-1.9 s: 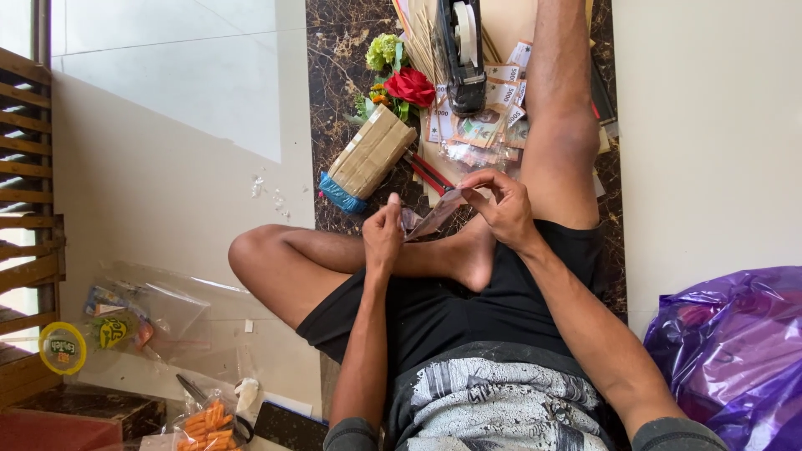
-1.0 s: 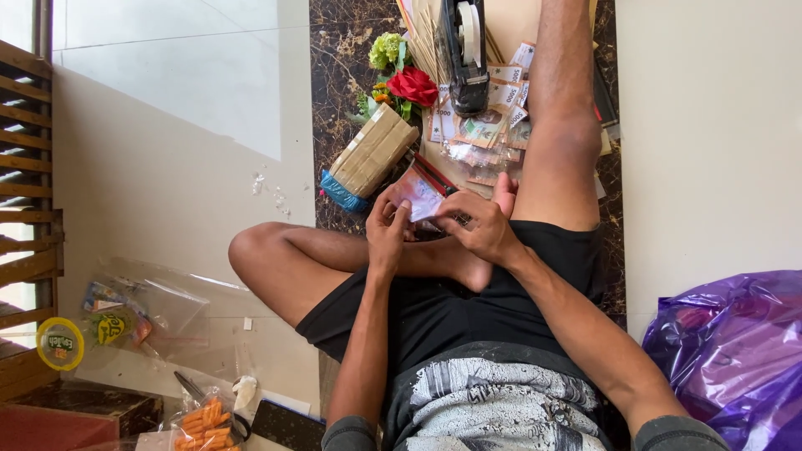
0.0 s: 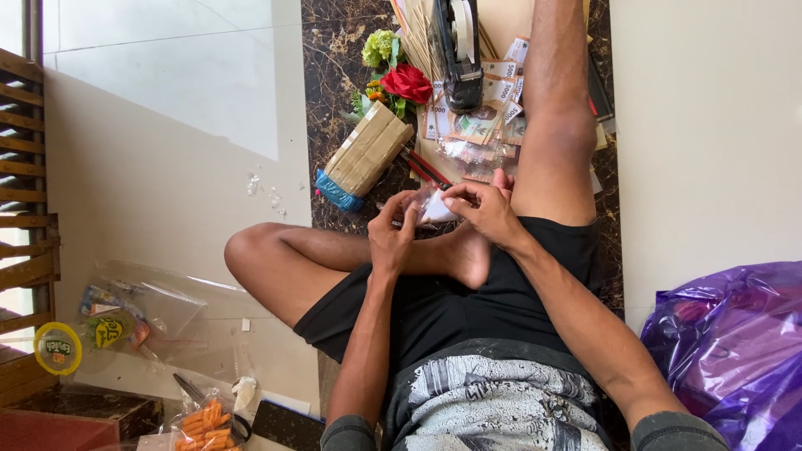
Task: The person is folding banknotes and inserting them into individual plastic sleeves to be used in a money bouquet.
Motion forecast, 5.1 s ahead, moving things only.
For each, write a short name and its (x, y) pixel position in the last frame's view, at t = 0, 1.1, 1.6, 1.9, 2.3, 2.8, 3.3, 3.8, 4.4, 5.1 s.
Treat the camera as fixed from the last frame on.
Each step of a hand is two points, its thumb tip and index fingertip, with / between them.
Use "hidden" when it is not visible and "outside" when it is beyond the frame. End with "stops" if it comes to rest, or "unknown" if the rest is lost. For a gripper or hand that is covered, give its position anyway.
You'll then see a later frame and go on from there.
banknote in clear plastic sleeve: (434, 207) (436, 232) (436, 236) stops
left hand: (415, 207)/(416, 191) (434, 220)/(432, 208) (436, 224)/(422, 220) (435, 219)/(430, 215) (436, 223)/(426, 224) (436, 223)/(432, 209) (435, 220)/(435, 214) stops
right hand: (444, 202)/(441, 193) (442, 224)/(438, 196) (437, 221)/(438, 215) (436, 224)/(437, 224) (436, 228)/(435, 226) (439, 229)/(437, 226) (438, 229)/(438, 225) (438, 226)/(439, 226) (439, 225)/(438, 225) (434, 232)/(434, 225)

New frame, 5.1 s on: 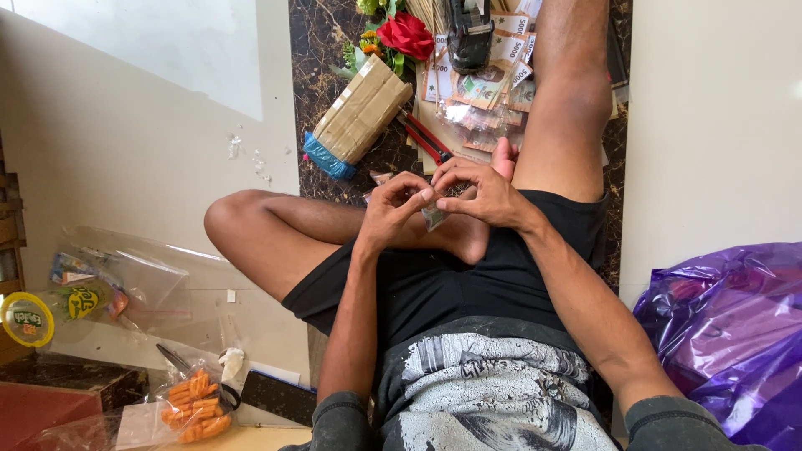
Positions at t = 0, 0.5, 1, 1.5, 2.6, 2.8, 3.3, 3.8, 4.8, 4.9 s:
banknote in clear plastic sleeve: (432, 214) (433, 236) (430, 240) (430, 240) (425, 198) (430, 204) (425, 210) (427, 211) (409, 194) (410, 195)
left hand: (435, 193)/(434, 190) (436, 219)/(435, 218) (429, 220)/(426, 218) (428, 220)/(427, 218) (439, 216)/(434, 198) (437, 222)/(431, 216) (432, 236)/(429, 228) (436, 226)/(433, 226) (415, 192)/(415, 192) (416, 193)/(414, 192)
right hand: (433, 205)/(433, 198) (441, 238)/(440, 234) (441, 238)/(435, 230) (443, 238)/(441, 234) (445, 209)/(450, 209) (446, 216)/(453, 215) (441, 228)/(445, 225) (442, 225)/(443, 220) (481, 13)/(480, 22) (480, 24)/(483, 33)

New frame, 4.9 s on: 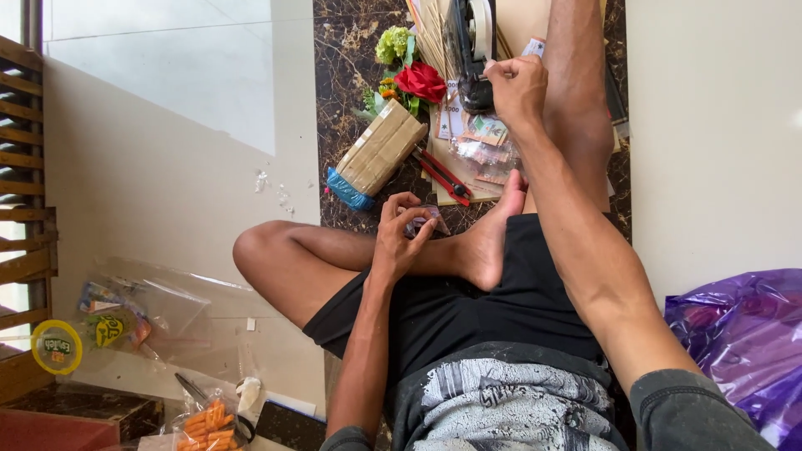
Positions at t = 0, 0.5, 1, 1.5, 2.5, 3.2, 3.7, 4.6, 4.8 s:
banknote in clear plastic sleeve: (427, 222) (425, 221) (425, 223) (430, 227) (438, 241) (441, 252) (444, 255) (446, 250) (449, 250)
left hand: (433, 220)/(431, 220) (433, 220)/(431, 220) (432, 220)/(431, 221) (429, 221)/(428, 223) (437, 233)/(434, 232) (439, 240)/(438, 236) stops
right hand: (489, 68)/(491, 75) (485, 88)/(482, 90) (486, 90)/(483, 88) (490, 91)/(483, 101) (454, 231)/(455, 234) (446, 245)/(453, 248) (448, 250)/(455, 252) (458, 244)/(473, 247) (452, 248)/(468, 249)

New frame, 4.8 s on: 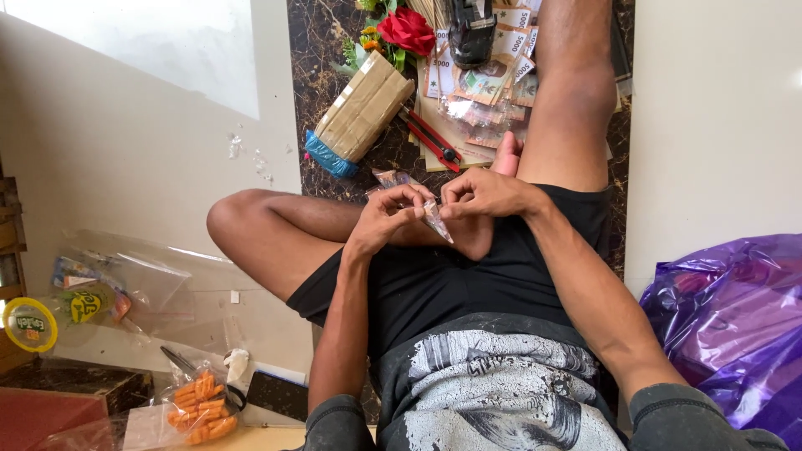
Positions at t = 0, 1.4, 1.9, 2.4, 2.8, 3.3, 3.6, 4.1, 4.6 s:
banknote in clear plastic sleeve: (436, 220) (422, 181) (422, 181) hidden hidden hidden hidden hidden hidden
banknote in clear plastic sleeve: hidden (464, 112) (469, 117) (422, 135) (437, 148) (420, 172) (408, 172) (432, 194) (427, 204)
left hand: (424, 212)/(421, 211) (387, 177)/(383, 174) (390, 172)/(390, 169) (413, 160)/(410, 148) (427, 169)/(428, 158) (385, 149)/(419, 152) (407, 164)/(403, 149) (431, 177)/(433, 166) (425, 169)/(426, 163)
right hand: (440, 218)/(456, 219) (485, 109)/(482, 102) (492, 106)/(487, 105) (420, 182)/(420, 165) (452, 150)/(460, 117) (434, 178)/(430, 183) (446, 155)/(446, 127) (450, 145)/(451, 159) (438, 170)/(435, 162)

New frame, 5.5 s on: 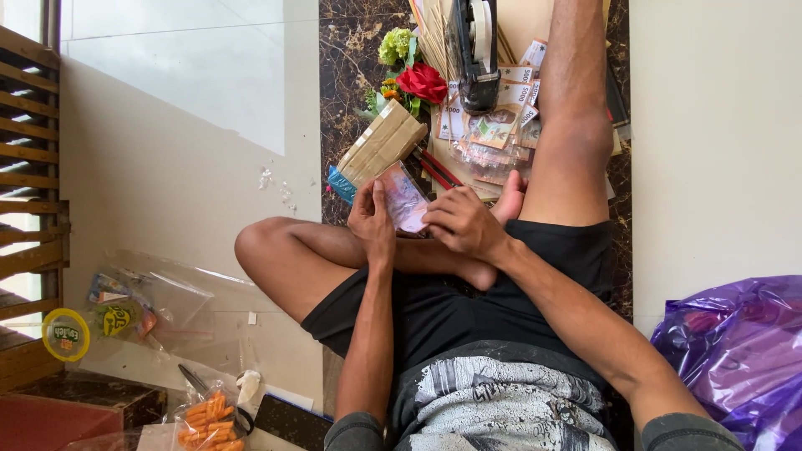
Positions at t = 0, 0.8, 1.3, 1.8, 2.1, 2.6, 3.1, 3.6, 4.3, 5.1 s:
banknote in clear plastic sleeve: (405, 198) (442, 200) (437, 209) (438, 224) (438, 221) (436, 221) (435, 221) (435, 220) (431, 205) (428, 192)
left hand: (380, 182)/(381, 179) (432, 200)/(437, 192) (424, 199)/(420, 182) (444, 210)/(438, 214) (440, 209)/(432, 210) (440, 209)/(434, 210) (437, 208)/(431, 207) (437, 209)/(431, 205) (423, 213)/(428, 207) (417, 206)/(418, 191)
right hand: (426, 227)/(425, 221) (445, 194)/(443, 187) (445, 205)/(442, 186) (444, 207)/(444, 192) (444, 203)/(442, 191) (441, 215)/(440, 207) (440, 219)/(440, 215) (441, 218)/(444, 213) (445, 206)/(442, 208) (458, 204)/(454, 203)

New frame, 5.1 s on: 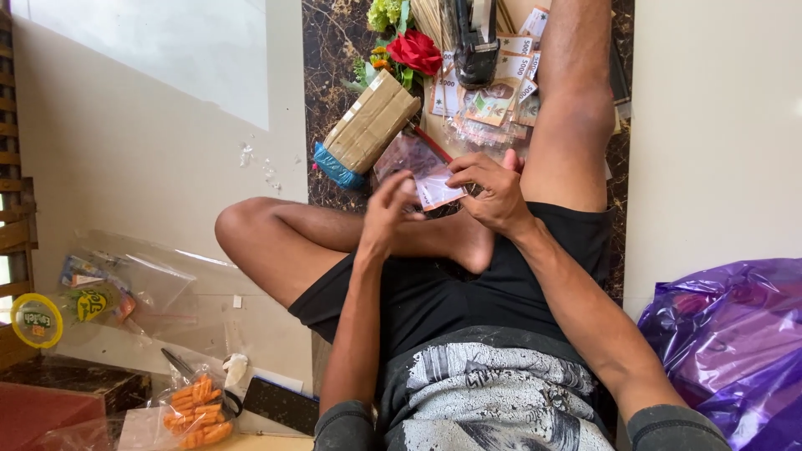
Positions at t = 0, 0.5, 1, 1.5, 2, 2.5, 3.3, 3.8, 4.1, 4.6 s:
banknote in clear plastic sleeve: (422, 173) (419, 161) (417, 157) (425, 162) (428, 169) (431, 166) (434, 174) (424, 166) (431, 166) (436, 178)
left hand: (411, 187)/(411, 171) (424, 181)/(431, 181) (424, 181)/(430, 195) (432, 186)/(437, 199) (422, 188)/(428, 201) (424, 193)/(425, 208) (425, 199)/(429, 207) (420, 188)/(418, 208) (423, 195)/(421, 211) (426, 200)/(427, 213)
right hand: (454, 186)/(450, 185) (452, 179)/(438, 180) (420, 217)/(430, 217) (411, 238)/(423, 232) (419, 244)/(428, 235) (415, 243)/(425, 235) (412, 247)/(422, 240) stops

